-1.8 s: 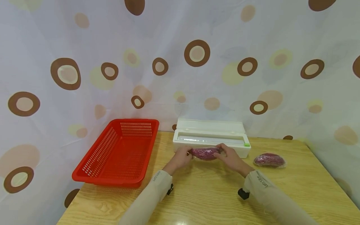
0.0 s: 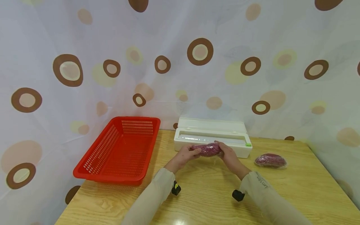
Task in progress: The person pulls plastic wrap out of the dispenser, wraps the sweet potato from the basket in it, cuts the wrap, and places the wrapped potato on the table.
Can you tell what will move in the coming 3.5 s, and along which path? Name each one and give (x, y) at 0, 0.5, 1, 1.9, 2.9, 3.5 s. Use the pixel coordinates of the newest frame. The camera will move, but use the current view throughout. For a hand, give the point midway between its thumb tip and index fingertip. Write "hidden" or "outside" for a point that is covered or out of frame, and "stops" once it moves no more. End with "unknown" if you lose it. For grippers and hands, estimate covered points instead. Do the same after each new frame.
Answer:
plastic-wrapped purple sweet potato: (206, 150) (205, 150) (208, 152) (211, 156) (211, 158) hidden
left hand: (205, 147) (204, 146) (206, 149) (209, 152) (207, 156) unknown
right hand: (220, 141) (222, 145) (221, 146) (221, 149) (221, 154) unknown

